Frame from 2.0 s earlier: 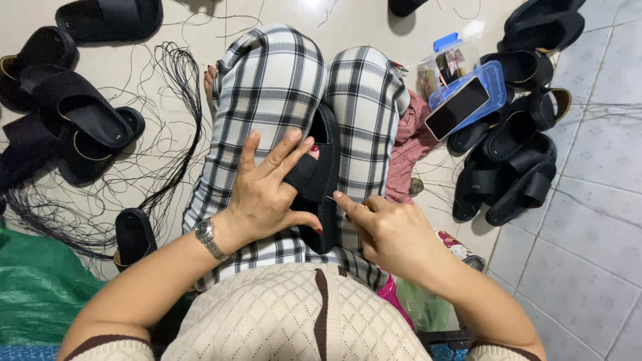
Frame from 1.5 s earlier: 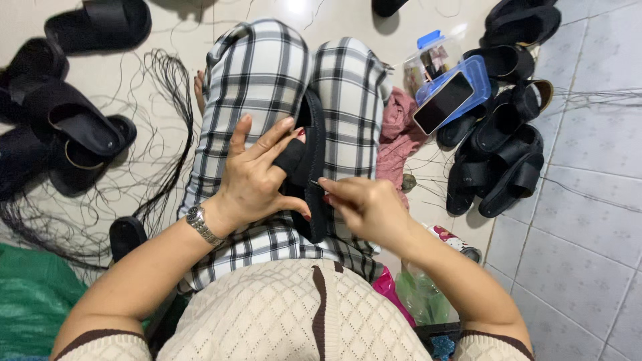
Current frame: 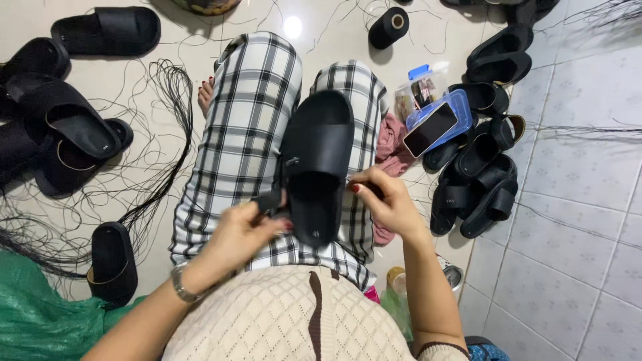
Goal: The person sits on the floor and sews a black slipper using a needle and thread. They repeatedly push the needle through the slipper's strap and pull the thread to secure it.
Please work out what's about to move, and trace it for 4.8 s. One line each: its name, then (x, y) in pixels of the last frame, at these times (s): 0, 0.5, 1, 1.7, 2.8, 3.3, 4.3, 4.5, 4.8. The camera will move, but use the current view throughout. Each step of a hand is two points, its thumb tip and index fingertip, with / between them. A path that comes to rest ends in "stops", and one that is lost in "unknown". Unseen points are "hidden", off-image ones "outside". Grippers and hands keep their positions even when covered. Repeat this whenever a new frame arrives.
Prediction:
black slide slipper: (317, 165) (312, 180) stops
sewing awl with wooden handle: (359, 183) (338, 198) (333, 193) (351, 204) (386, 219) (388, 216) (392, 209) (371, 197) (433, 185)
left hand: (289, 237)/(280, 231) (284, 215)/(289, 204) (287, 218)/(286, 199) (266, 207)/(269, 195) (272, 224)/(276, 208) (153, 188)/(140, 188) (267, 222)/(236, 232) (261, 252)/(231, 266) (127, 202)/(148, 203)
right hand: (355, 187)/(350, 179) (344, 206)/(337, 199) (344, 203)/(337, 199) (366, 218)/(342, 196) (364, 235)/(364, 237) (483, 190)/(473, 187) (365, 212)/(364, 220) (348, 190)/(348, 199) (421, 183)/(422, 166)

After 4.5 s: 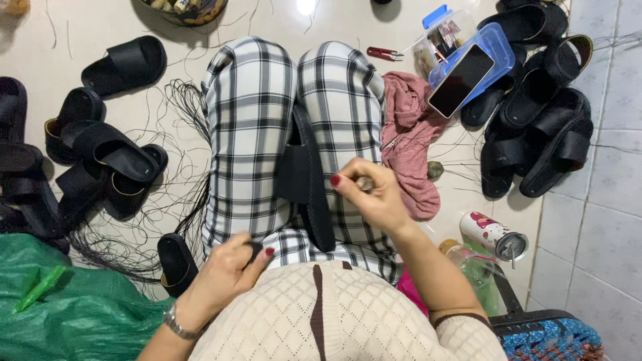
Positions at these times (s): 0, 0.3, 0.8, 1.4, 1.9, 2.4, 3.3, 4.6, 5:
black slide slipper: (305, 178) (305, 178) (305, 178) (321, 168) (320, 170) (317, 169) (307, 166) stops
sewing awl with wooden handle: (363, 183) (452, 151) (442, 172) (355, 190) (349, 192) (337, 188) (324, 187) (352, 194) (404, 198)
left hand: (268, 254)/(243, 271) (152, 224)/(173, 220) (167, 209)/(143, 189) (336, 221)/(305, 143) (336, 219)/(308, 144) (332, 219)/(303, 142) (294, 213)/(294, 201) (254, 209)/(252, 192) (254, 206)/(252, 189)
right hand: (335, 181)/(339, 190) (437, 152)/(435, 132) (437, 180)/(438, 176) (367, 199)/(346, 178) (374, 206)/(335, 179) (367, 198)/(332, 181) (344, 189)/(331, 190) (403, 215)/(351, 187) (431, 226)/(400, 201)

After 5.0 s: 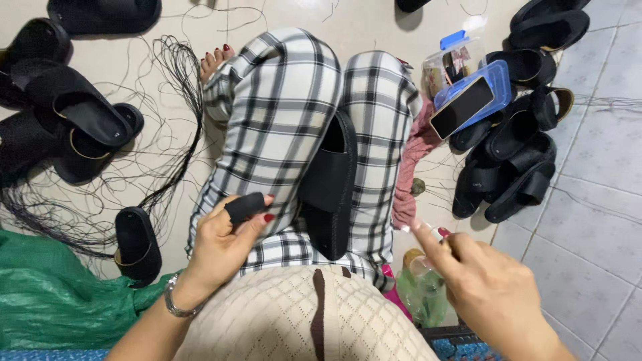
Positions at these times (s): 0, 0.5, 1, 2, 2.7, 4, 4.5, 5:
black slide slipper: (329, 183) (329, 183) (329, 183) (329, 183) (331, 179) (342, 184) (337, 182) (335, 171)
sewing awl with wooden handle: (423, 231) (382, 245) (390, 207) (390, 203) (350, 233) (366, 203) (360, 194) (378, 181)
left hand: (268, 215)/(269, 197) (255, 220)/(258, 205) (260, 207)/(263, 193) (305, 219)/(273, 221) (333, 263)/(314, 245) (345, 229)/(301, 194) (339, 223)/(332, 151) (322, 245)/(302, 215)
right hand: (445, 262)/(421, 234) (354, 250)/(353, 250) (394, 204)/(387, 195) (366, 199)/(366, 200) (339, 227)/(361, 176) (382, 226)/(354, 192) (360, 201)/(367, 192) (383, 180)/(375, 172)

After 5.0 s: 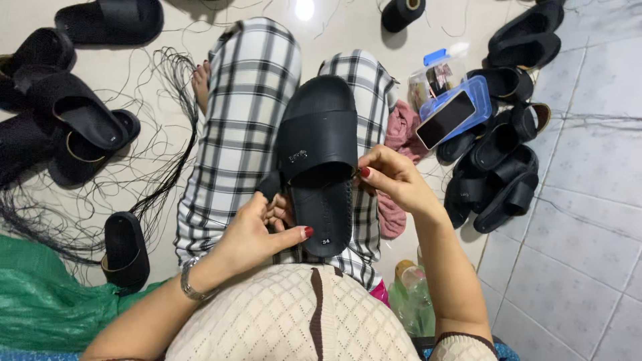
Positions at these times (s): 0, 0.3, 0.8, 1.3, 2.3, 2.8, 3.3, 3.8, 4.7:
black slide slipper: (318, 162) (313, 171) (311, 173) (316, 180) (316, 180) (316, 180) (316, 180) (316, 180) (321, 176)
sewing awl with wooden handle: (359, 172) (336, 183) (331, 185) (393, 215) (564, 206) (374, 200) (363, 198) (360, 194) (349, 192)
left hand: (305, 234)/(288, 207) (267, 229)/(264, 222) (302, 199)/(302, 190) (259, 214)/(258, 191) (170, 200)/(164, 200) (290, 239)/(302, 195) (275, 248)/(284, 251) (308, 224)/(291, 135) (326, 231)/(308, 153)
right hand: (364, 172)/(356, 164) (347, 195)/(346, 195) (343, 192)/(339, 192) (387, 230)/(380, 208) (563, 189)/(590, 176) (354, 186)/(357, 199) (351, 198)/(349, 180) (370, 202)/(338, 183) (340, 221)/(331, 178)

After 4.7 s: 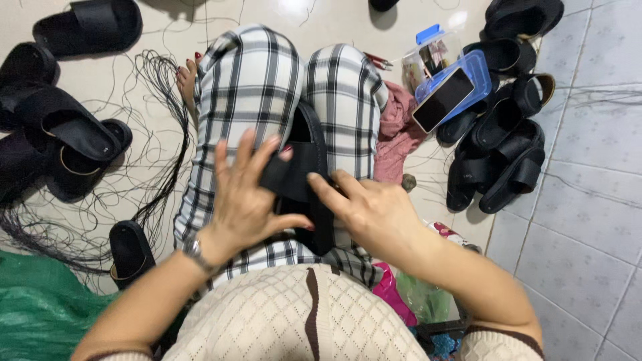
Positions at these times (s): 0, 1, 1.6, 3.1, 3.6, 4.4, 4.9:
sewing awl with wooden handle: (336, 188) (382, 200) (345, 240) (355, 190) (324, 224) (350, 187) (344, 189)
left hand: (316, 229)/(289, 151) (265, 215)/(263, 200) (250, 213)/(246, 196) (270, 238)/(244, 255) (296, 238)/(273, 250) (309, 225)/(275, 182) (322, 223)/(275, 184)
right hand: (331, 218)/(315, 175) (400, 210)/(388, 201) (355, 235)/(352, 229) (326, 187)/(330, 194) (303, 222)/(325, 205) (361, 199)/(329, 180) (362, 209)/(329, 180)

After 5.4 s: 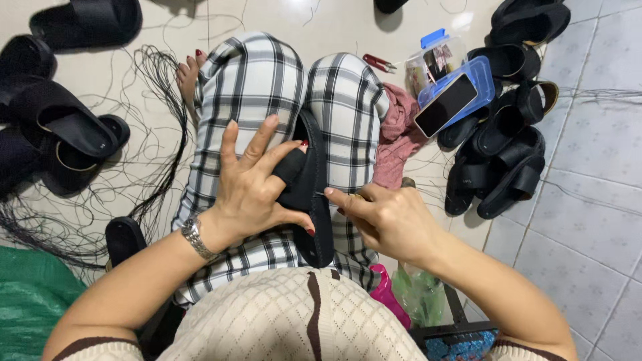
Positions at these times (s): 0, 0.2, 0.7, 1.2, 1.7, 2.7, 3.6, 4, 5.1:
black slide slipper: (310, 188) (310, 186) (302, 195) (298, 194) (303, 193) (303, 193) (303, 193) (303, 193) (309, 197)
sewing awl with wooden handle: (349, 198) (337, 196) (330, 200) (322, 199) (386, 223) (349, 228) (376, 227) (382, 200) (346, 203)
left hand: (321, 237)/(283, 178) (319, 237)/(296, 156) (258, 254)/(249, 214) (287, 217)/(291, 211) (240, 230)/(238, 208) (254, 243)/(259, 221) (267, 285)/(281, 272) (268, 253)/(243, 270) (316, 239)/(281, 191)
right hand: (354, 213)/(328, 188) (344, 207)/(324, 189) (344, 206)/(331, 200) (335, 203)/(334, 207) (405, 243)/(384, 210) (367, 205)/(339, 195) (353, 232)/(349, 232) (355, 197)/(358, 203) (375, 224)/(329, 193)

